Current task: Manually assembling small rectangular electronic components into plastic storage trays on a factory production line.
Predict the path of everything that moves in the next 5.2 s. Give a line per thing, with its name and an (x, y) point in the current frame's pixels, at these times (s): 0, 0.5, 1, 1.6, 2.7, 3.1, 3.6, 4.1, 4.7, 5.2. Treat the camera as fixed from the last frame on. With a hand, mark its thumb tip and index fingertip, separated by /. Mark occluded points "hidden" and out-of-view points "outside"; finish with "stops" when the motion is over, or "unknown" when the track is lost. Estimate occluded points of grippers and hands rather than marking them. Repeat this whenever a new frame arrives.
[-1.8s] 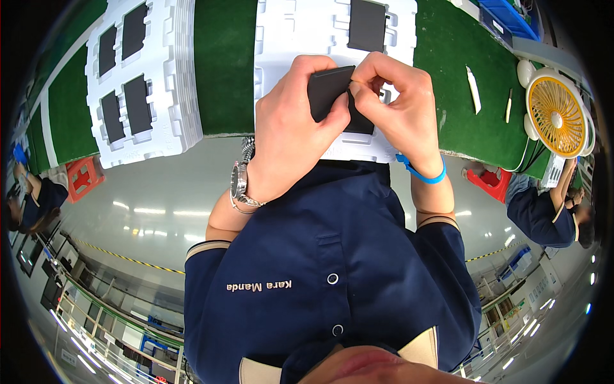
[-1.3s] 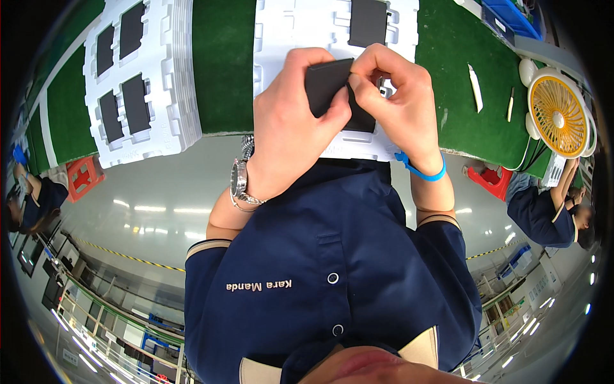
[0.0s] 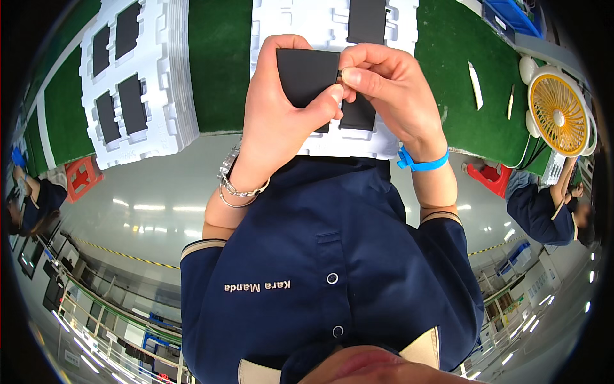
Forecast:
black rectangular battery: (309, 79) (310, 75) (312, 11) stops
black rectangular battery: (367, 19) (367, 19) (367, 21) (373, 6) (314, 80) (318, 79) (297, 72) (275, 85) (301, 80) (307, 72)
left hand: (339, 91)/(309, 55) (335, 79)/(305, 49) (327, 79)/(315, 37) (316, 62)/(337, 48) (336, 87)/(309, 52) (340, 84)/(310, 48) (325, 75)/(287, 51) (305, 83)/(266, 60) (325, 88)/(304, 56) (338, 84)/(312, 53)
right hand: (346, 75)/(337, 74) (324, 43)/(311, 32) outside (387, 25)/(377, 12) (349, 74)/(348, 70) (349, 72)/(350, 68) (332, 66)/(335, 61) (312, 72)/(315, 65) (337, 70)/(332, 77) (346, 64)/(338, 74)

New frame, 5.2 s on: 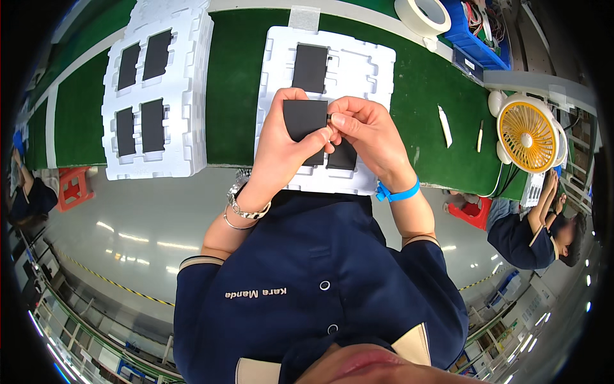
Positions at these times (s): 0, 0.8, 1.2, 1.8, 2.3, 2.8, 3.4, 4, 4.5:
black rectangular battery: (306, 121) (309, 134) (315, 141) (359, 69) (357, 67) (352, 76) stops
black rectangular battery: (313, 156) (313, 156) (313, 156) (313, 156) (313, 156) (313, 156) (302, 132) (303, 131) (310, 136)
left hand: (328, 131)/(309, 105) (313, 112)/(317, 113) (321, 120)/(317, 121) (281, 131)/(277, 106) (279, 135)/(284, 109) (267, 137)/(266, 101) (290, 122)/(307, 115) (320, 137)/(302, 109) (319, 142)/(306, 113)
right hand: (335, 116)/(329, 123) (338, 125)/(334, 132) (328, 141)/(335, 143) (367, 62)/(366, 47) (360, 65)/(356, 47) (324, 129)/(321, 95) (313, 161)/(309, 141) (327, 129)/(327, 125) (331, 131)/(334, 131)

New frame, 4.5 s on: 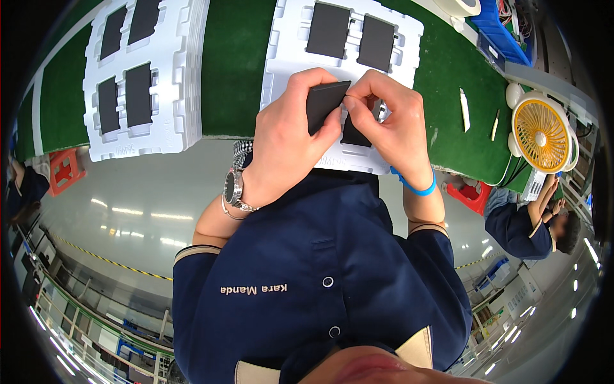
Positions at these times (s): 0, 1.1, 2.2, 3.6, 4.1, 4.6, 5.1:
black rectangular battery: (326, 105) (320, 102) (324, 117) (326, 122) (313, 109) (307, 85) (307, 85)
black rectangular battery: (357, 127) (357, 127) (357, 127) (357, 127) (363, 118) (339, 119) (330, 108)
left hand: (335, 113)/(323, 78) (340, 116)/(326, 89) (329, 99)/(322, 85) (327, 95)/(326, 89) (318, 96)/(311, 77) (326, 96)/(342, 87) (347, 118)/(334, 83)
right hand: (352, 102)/(356, 102) (352, 99)/(346, 100) (352, 120)/(354, 120) (350, 121)/(344, 121) (369, 144)/(365, 114) (362, 141)/(358, 124) (361, 110)/(358, 103)

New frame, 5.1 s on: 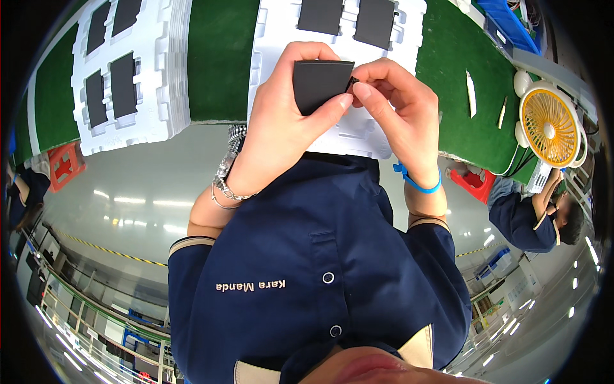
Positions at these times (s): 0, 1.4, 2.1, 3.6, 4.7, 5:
black rectangular battery: (320, 12) (320, 12) (320, 12) (320, 12) outside (84, 26)
black rectangular battery: (374, 22) (374, 22) (374, 22) (374, 22) outside outside
black rectangular battery: (298, 64) (298, 64) (298, 64) (298, 64) (225, 73) (95, 104)
black rectangular battery: (322, 86) (324, 87) (319, 96) (340, 109) (313, 80) (130, 86)
white molded plastic tray: (338, 54) (338, 54) (338, 54) (338, 54) (279, 7) (110, 48)
left hand: (343, 98)/(328, 60) (344, 105)/(328, 68) (323, 70)/(325, 63) (351, 102)/(340, 87) (159, 86)/(144, 42) (70, 123)/(73, 99)
right hand: (358, 89)/(355, 81) (361, 87)/(352, 87) (353, 88)/(344, 93) (370, 92)/(359, 73) (431, 69)/(433, 48) (395, 41)/(393, 16)

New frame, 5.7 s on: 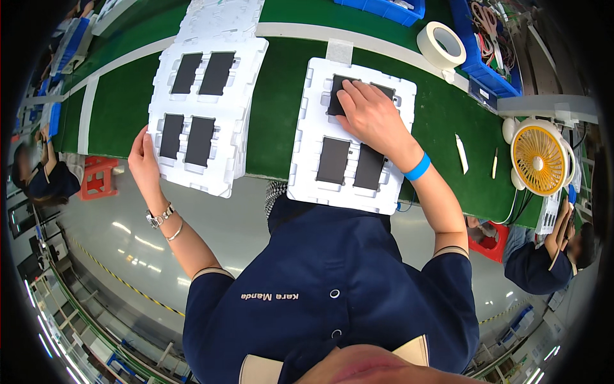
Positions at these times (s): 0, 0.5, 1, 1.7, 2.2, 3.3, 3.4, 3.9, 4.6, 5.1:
black rectangular battery: (342, 95) (351, 95) (329, 143) (340, 153) (338, 151) (341, 152) (350, 120) (344, 98) stops
black rectangular battery: (381, 98) (381, 98) (381, 98) (381, 98) (381, 98) (381, 98) (381, 98) (381, 98) (336, 133) (342, 141)
left hand: (145, 135)/(146, 127) (159, 136)/(159, 128) (347, 149)/(346, 135) (353, 160)/(340, 141) (353, 158)/(337, 137) (339, 139)/(340, 127) (334, 133)/(326, 109) (349, 151)/(343, 117) (344, 128)/(345, 117) (358, 147)/(342, 124)
right hand: (345, 115)/(344, 93) (365, 110)/(359, 95) (368, 160)/(369, 143) (362, 154)/(365, 152) (359, 150)/(362, 147) (359, 126)/(353, 120) (367, 103)/(364, 94) (380, 89)/(379, 79) (368, 148)/(366, 139) (363, 139)/(363, 135)

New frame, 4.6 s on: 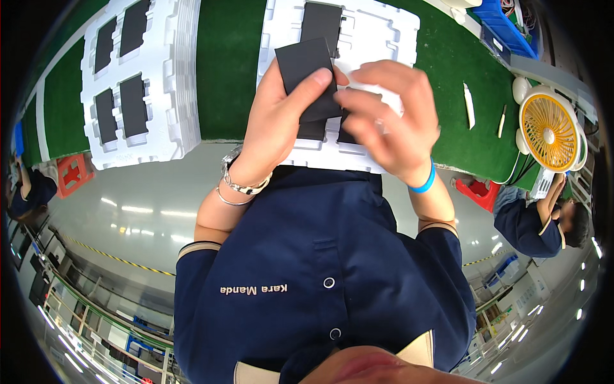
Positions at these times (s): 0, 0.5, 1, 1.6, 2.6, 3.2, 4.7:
black rectangular battery: (309, 80) (319, 90) (328, 99) (322, 97) (310, 104) (310, 107) (380, 49)
left hand: (321, 71)/(322, 55) (342, 96)/(318, 66) (343, 104)/(324, 74) (341, 104)/(319, 71) (327, 90)/(314, 76) (319, 86)/(317, 76) (317, 87)/(306, 59)
right hand: (357, 101)/(354, 89) (349, 86)/(349, 80) (357, 95)/(361, 94) (350, 92)/(350, 87) (339, 97)/(343, 99) (335, 98)/(335, 104) (395, 40)/(392, 27)

